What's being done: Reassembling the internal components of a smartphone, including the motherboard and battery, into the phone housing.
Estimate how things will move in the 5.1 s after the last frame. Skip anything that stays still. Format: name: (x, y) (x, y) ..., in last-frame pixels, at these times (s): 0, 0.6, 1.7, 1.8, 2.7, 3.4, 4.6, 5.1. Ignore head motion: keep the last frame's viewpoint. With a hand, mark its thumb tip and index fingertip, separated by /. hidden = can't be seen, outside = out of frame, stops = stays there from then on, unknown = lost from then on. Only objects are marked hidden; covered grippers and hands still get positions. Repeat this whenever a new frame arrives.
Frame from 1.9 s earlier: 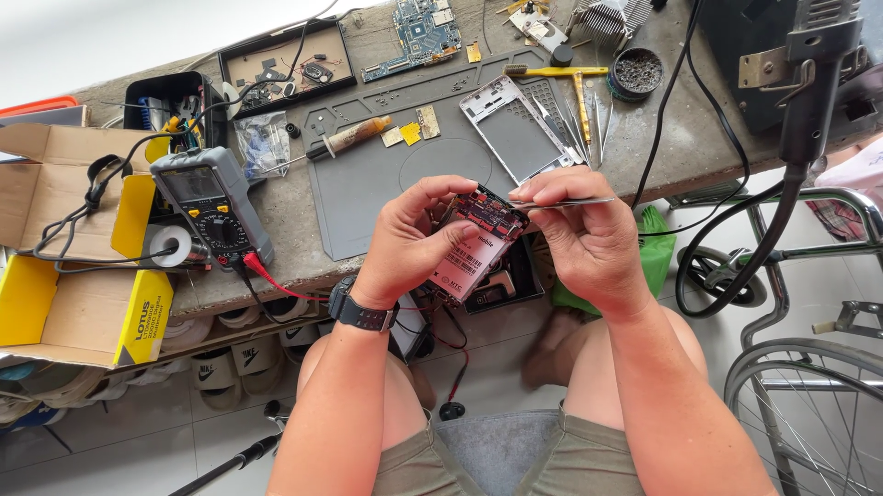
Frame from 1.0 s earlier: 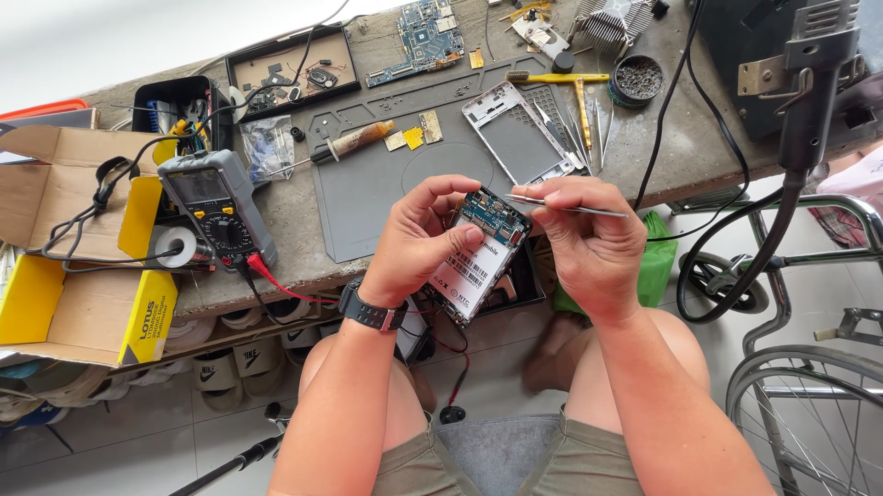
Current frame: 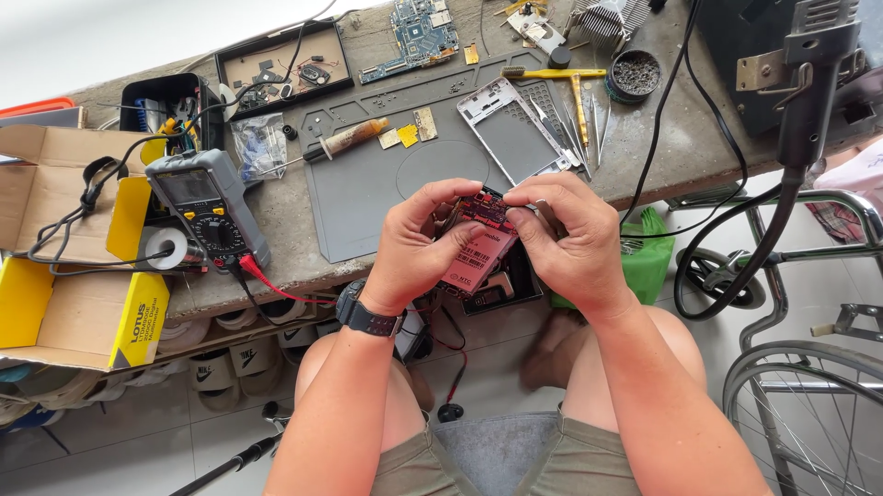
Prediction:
opened smartphone with white battery: (476, 244) (479, 225) (480, 227) (481, 228) (489, 229) stops
metal tweezers: (549, 220) (553, 225) (583, 186) (619, 173) (576, 202) (583, 201) (568, 205) (570, 201)
left hand: (486, 224)/(477, 182) (493, 227)/(484, 199) (485, 232)/(483, 219) (484, 234)/(482, 220) (494, 239)/(489, 224) stops
right hand: (511, 207)/(509, 200) (507, 212)/(511, 205) (601, 180)/(558, 174) (644, 175)/(609, 150) (539, 219)/(556, 200) (543, 212)/(563, 201) (535, 213)/(550, 204) (538, 212)/(550, 200)

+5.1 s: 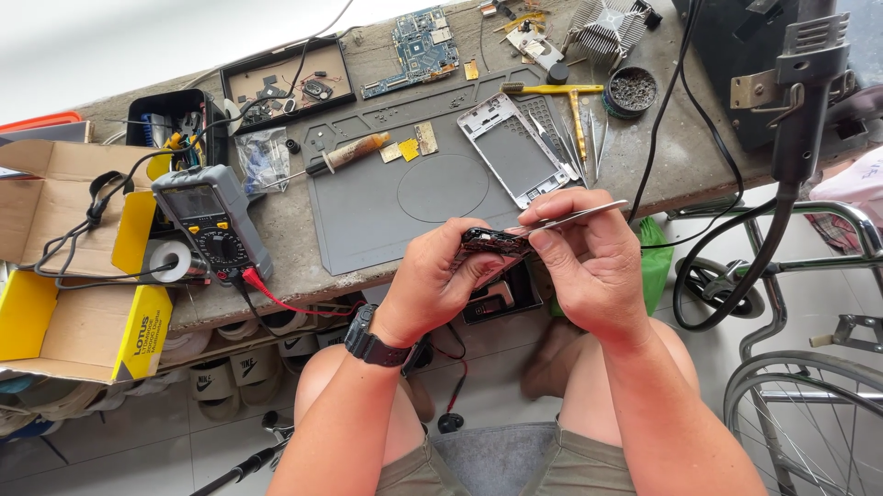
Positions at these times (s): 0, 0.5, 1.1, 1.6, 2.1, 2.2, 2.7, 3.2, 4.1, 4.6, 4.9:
opened smartphone with white battery: (494, 248) (494, 250) (480, 260) (481, 258) (485, 261) (484, 260) (488, 266) (490, 274) (500, 254) (505, 261) (505, 263)
metal tweezers: (568, 218) (567, 218) (605, 196) (540, 226) (544, 220) (546, 219) (547, 217) (554, 205) (562, 199) (550, 195) (547, 193)
left hand: (500, 256)/(494, 236) (497, 257)/(493, 240) (480, 242)/(478, 227) (485, 241)/(481, 227) (484, 238)/(489, 228) (482, 234)/(492, 227) (485, 232)/(495, 227) (495, 250)/(503, 219) (480, 223)/(475, 217) (487, 229)/(485, 215) (489, 231)/(489, 215)
right hand: (537, 228)/(549, 217) (534, 232)/(544, 219) (595, 196)/(581, 194) (506, 233)/(504, 216) (513, 224)/(505, 212) (515, 223)/(508, 211) (511, 222)/(510, 213) (516, 207)/(516, 201) (526, 202)/(529, 200) (504, 217)/(523, 200) (502, 222)/(522, 204)

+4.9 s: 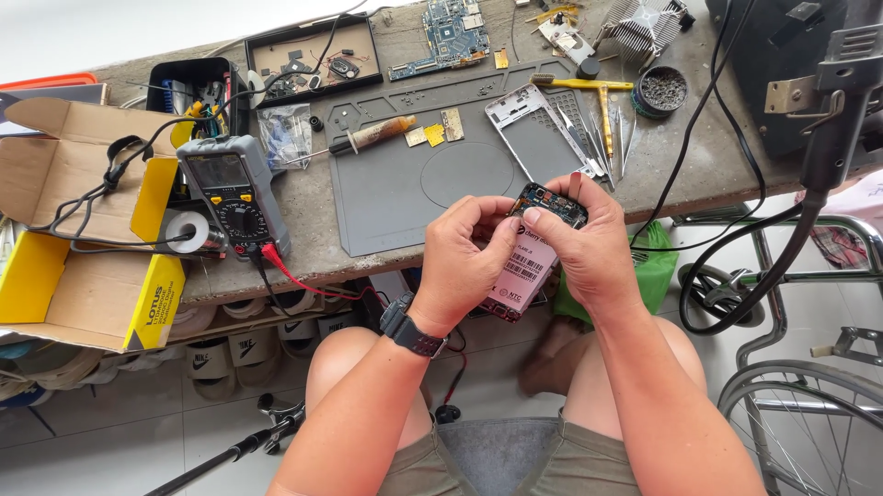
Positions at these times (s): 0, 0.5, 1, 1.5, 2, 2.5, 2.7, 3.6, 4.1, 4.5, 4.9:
opened smartphone with white battery: (527, 254) (532, 253) (572, 242) (569, 240) (558, 243) (547, 248) (539, 252) (521, 251) (517, 245) stops
metal tweezers: (574, 186) (606, 181) (640, 176) (634, 171) (621, 176) (609, 180) (598, 183) (568, 183) (563, 177) (556, 179) (575, 189)
left hand: (515, 220)/(515, 204) (520, 214)/(525, 203) (554, 226)/(563, 211) (544, 250)/(559, 211) (538, 227)/(544, 219) (529, 227)/(527, 229) (523, 226)/(519, 233) (503, 218)/(489, 239) (493, 217)/(485, 234) (504, 210)/(502, 227) (510, 217)/(506, 235)
right hand: (526, 212)/(547, 196) (535, 209)/(557, 190) (585, 192)/(608, 176) (583, 190)/(603, 172) (570, 199)/(591, 181) (556, 205)/(576, 187) (546, 209)/(567, 189) (524, 210)/(540, 186) (519, 205)/(535, 181) (531, 199)/(527, 186) (539, 200)/(542, 182)

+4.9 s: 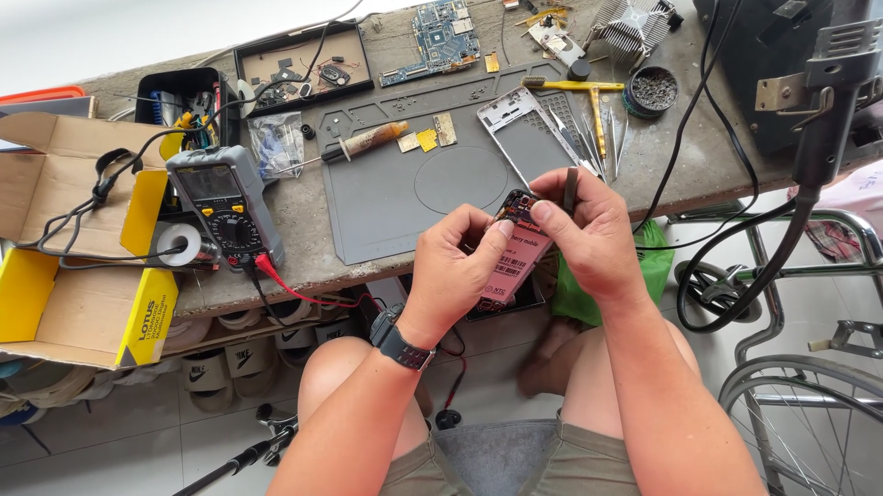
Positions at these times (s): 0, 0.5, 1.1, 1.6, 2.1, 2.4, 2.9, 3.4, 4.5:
opened smartphone with white battery: (513, 251) (513, 259) (514, 263) (496, 253) (493, 242) (499, 243) (513, 244) (531, 242) (506, 239)
metal tweezers: (570, 193) (558, 200) (556, 202) (561, 185) (551, 196) (560, 196) (569, 201) (596, 199) outside
left hand: (505, 223)/(502, 240) (512, 231)/(511, 231) (506, 225)/(509, 235) (488, 207)/(493, 215) (474, 195)/(480, 200) (486, 199)/(489, 199) (510, 205)/(506, 203) (526, 201)/(528, 207) (498, 202)/(490, 225)
right hand: (534, 205)/(536, 186) (527, 216)/(533, 201) (523, 221)/(527, 210) (546, 192)/(531, 181) (515, 210)/(516, 191) (521, 207)/(523, 190) (534, 208)/(535, 194) (554, 203)/(559, 190) outside

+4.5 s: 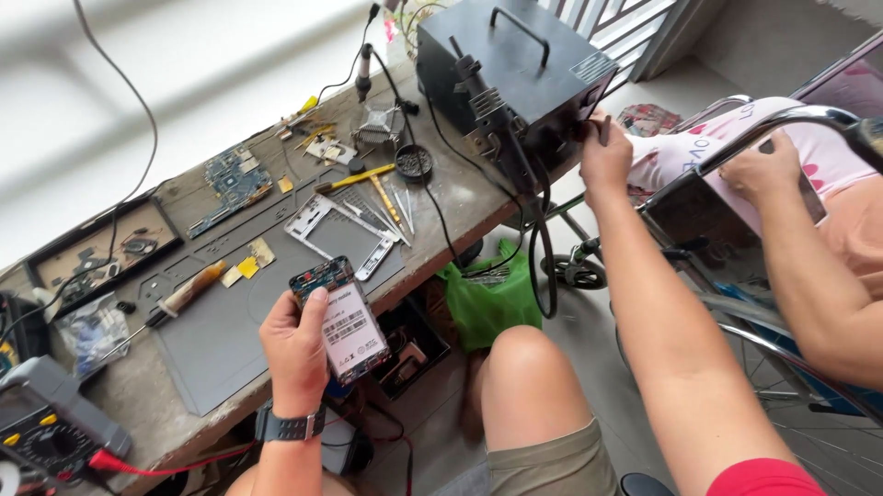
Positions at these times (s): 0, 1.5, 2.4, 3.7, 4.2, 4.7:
opened smartphone with white battery: (341, 320) (341, 325) (297, 337) (283, 337) stops
metal tweezers: (604, 132) (599, 127) (343, 269) (330, 281) (330, 281) (338, 248)
left hand: (319, 293)/(321, 315) (319, 295)/(324, 309) (270, 309)/(274, 312) (270, 300)/(267, 297) (262, 299)/(253, 301) (268, 297)/(260, 296)
right hand: (592, 123)/(584, 119) (585, 126)/(601, 97) (317, 263)/(308, 264) (294, 292)/(291, 288) (297, 289)/(287, 282) (337, 241)/(308, 254)

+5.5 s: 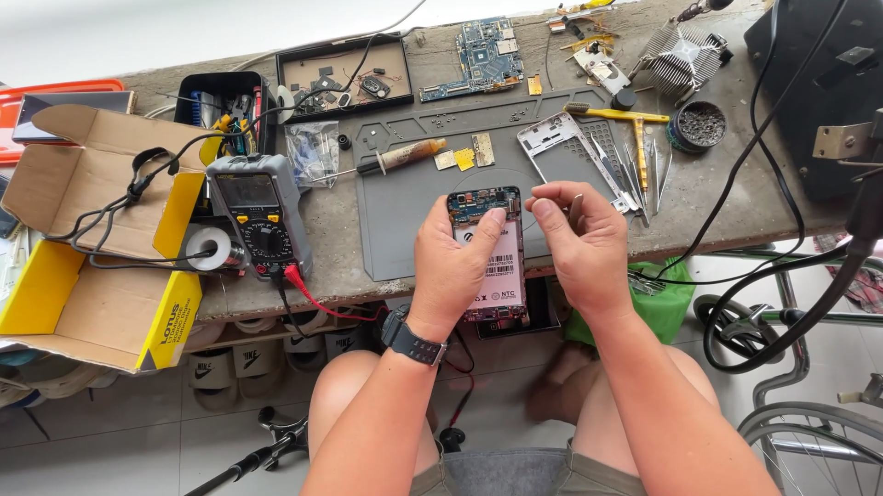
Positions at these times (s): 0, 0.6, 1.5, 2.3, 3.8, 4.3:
opened smartphone with white battery: (488, 255) (491, 254) (502, 255) (479, 281) (500, 270) (499, 268)
metal tweezers: (575, 214) (586, 202) (576, 221) (555, 215) (563, 213) (565, 221)
left hand: (500, 211)/(487, 210) (493, 209)/(477, 212) (510, 226)/(494, 229) (503, 233)/(495, 226) stops
right hand: (537, 197)/(537, 190) (577, 196)/(549, 199) (537, 204)/(541, 196) (528, 220)/(509, 202) (536, 211)/(526, 189) (526, 213)/(525, 200)

